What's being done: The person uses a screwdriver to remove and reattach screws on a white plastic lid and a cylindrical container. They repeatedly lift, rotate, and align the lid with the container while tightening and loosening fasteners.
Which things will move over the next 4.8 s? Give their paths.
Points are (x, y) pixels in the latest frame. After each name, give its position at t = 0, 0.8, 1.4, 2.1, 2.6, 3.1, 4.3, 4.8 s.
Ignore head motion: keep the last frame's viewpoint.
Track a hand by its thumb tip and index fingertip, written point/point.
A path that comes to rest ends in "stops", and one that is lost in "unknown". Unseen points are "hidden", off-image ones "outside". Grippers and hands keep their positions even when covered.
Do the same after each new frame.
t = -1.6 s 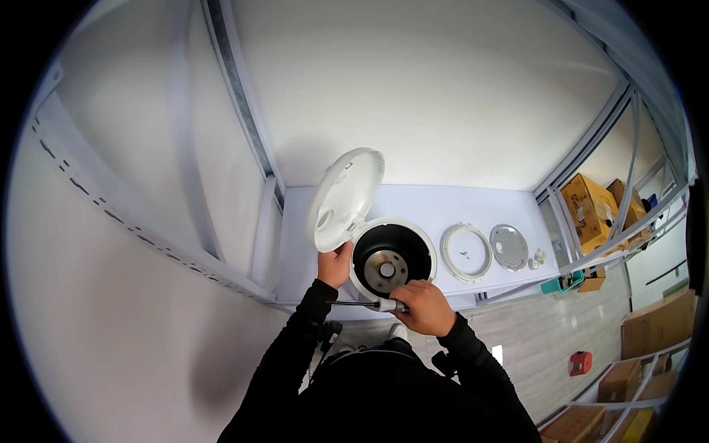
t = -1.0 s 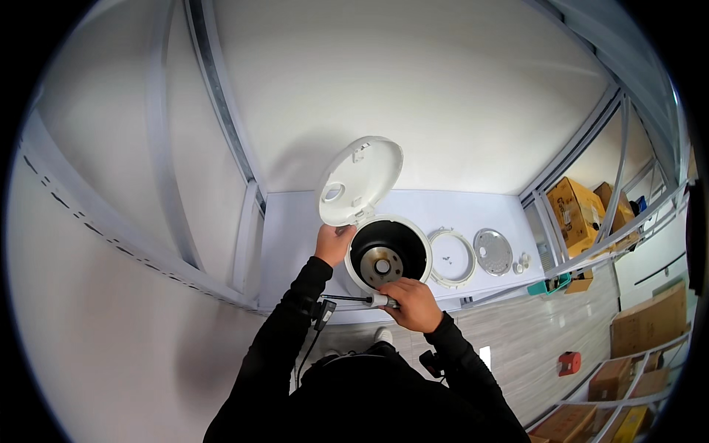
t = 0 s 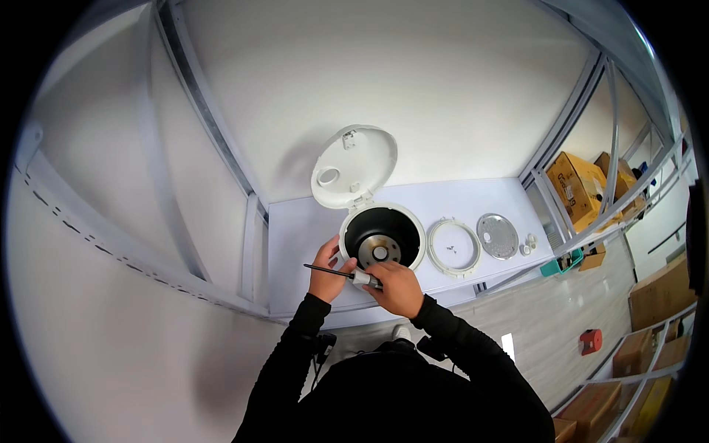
gray-handled screwdriver: (357, 277) (431, 264) (511, 265) (531, 263) (524, 261) (527, 255) (526, 256) (504, 241)
small metal screw: hidden hidden hidden hidden hidden (485, 220) (491, 236) (454, 225)
left hand: (353, 260)/(337, 237) (378, 264)/(376, 256) (461, 265)/(458, 258) (447, 260)/(445, 252) (445, 254)/(443, 255) (483, 223)/(479, 217) (489, 233)/(488, 234) (449, 220)/(453, 223)
right hand: (368, 288)/(369, 273) (426, 277)/(436, 265) (514, 280)/(519, 264) (532, 277)/(536, 263) (526, 275)/(530, 261) (529, 268)/(533, 254) (530, 270)/(531, 252) (521, 261)/(526, 243)

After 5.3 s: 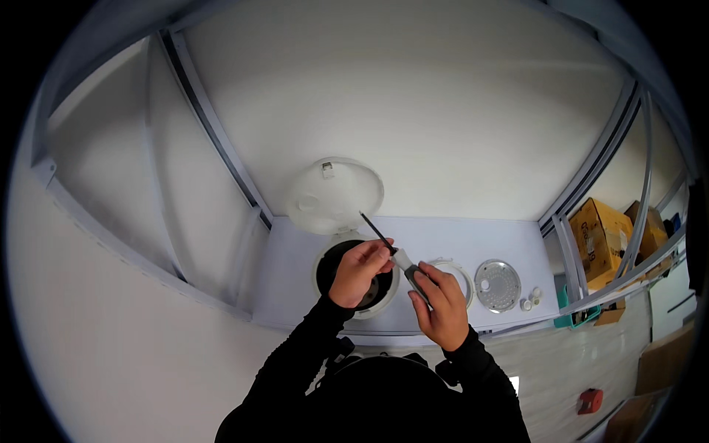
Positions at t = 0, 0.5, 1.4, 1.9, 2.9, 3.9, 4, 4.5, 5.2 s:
gray-handled screwdriver: (399, 256) (364, 226) (359, 219) (356, 215) (353, 217) (354, 218) (353, 217) (353, 214) (352, 211)
small metal screw: (361, 213) (334, 181) (329, 177) stops
left hand: (383, 247)/(392, 244) (361, 239)/(375, 225) (356, 228)/(374, 217) (356, 227)/(371, 210) (349, 226)/(370, 208) (353, 229)/(366, 211) (351, 226)/(367, 207) (349, 221)/(364, 210) (349, 220)/(365, 210)
right hand: (414, 295)/(418, 274) (368, 266)/(373, 244) (362, 256)/(368, 238) (355, 254)/(368, 229) (353, 264)/(372, 242) (354, 264)/(370, 241) (355, 263)/(372, 243) (357, 261)/(374, 237) (356, 249)/(378, 242)

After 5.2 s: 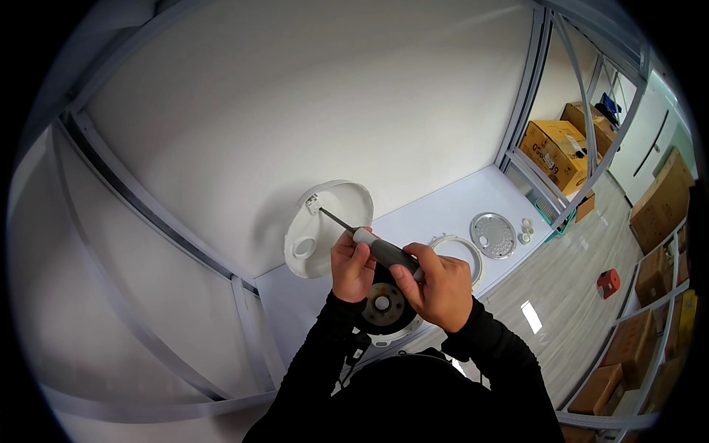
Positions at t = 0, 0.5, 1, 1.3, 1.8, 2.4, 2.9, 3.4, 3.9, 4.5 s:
gray-handled screwdriver: (361, 236) (369, 239) (454, 223) (498, 204) (522, 218) (523, 222) (521, 232) (525, 231) (515, 238) (439, 235)
small metal screw: hidden hidden hidden hidden hidden hidden (475, 227) (482, 227) (477, 225) (383, 204)
left hand: (359, 247)/(366, 229) (367, 248)/(367, 229) (419, 256)/(414, 244) (462, 260)/(456, 252) (445, 270)/(441, 268) (447, 252)/(444, 252) (471, 227)/(469, 222) (479, 229)/(475, 219) (481, 229)/(467, 213) (430, 258)/(418, 235)
right hand: (392, 271)/(409, 253) (399, 272)/(410, 246) (481, 248)/(484, 225) (520, 224)/(516, 207) (542, 233)/(538, 217) (543, 235)/(538, 220) (541, 242)/(535, 226) (543, 243)/(539, 226) (529, 253)/(525, 234) (467, 263)/(461, 237)

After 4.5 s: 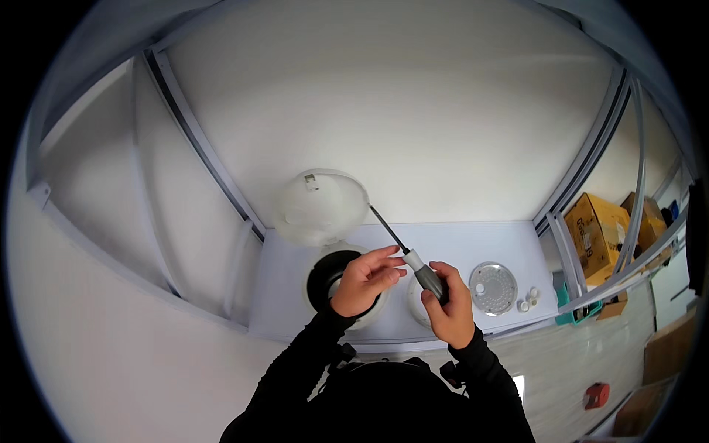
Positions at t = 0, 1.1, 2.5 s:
gray-handled screwdriver: (411, 256) (341, 234) (331, 229)
small metal screw: (370, 206) (307, 191) (301, 189)
left hand: (394, 272)/(397, 248) (341, 242)/(353, 230) (330, 241)/(347, 220)
right hand: (426, 294)/(432, 267) (340, 273)/(350, 247) (327, 268)/(346, 243)

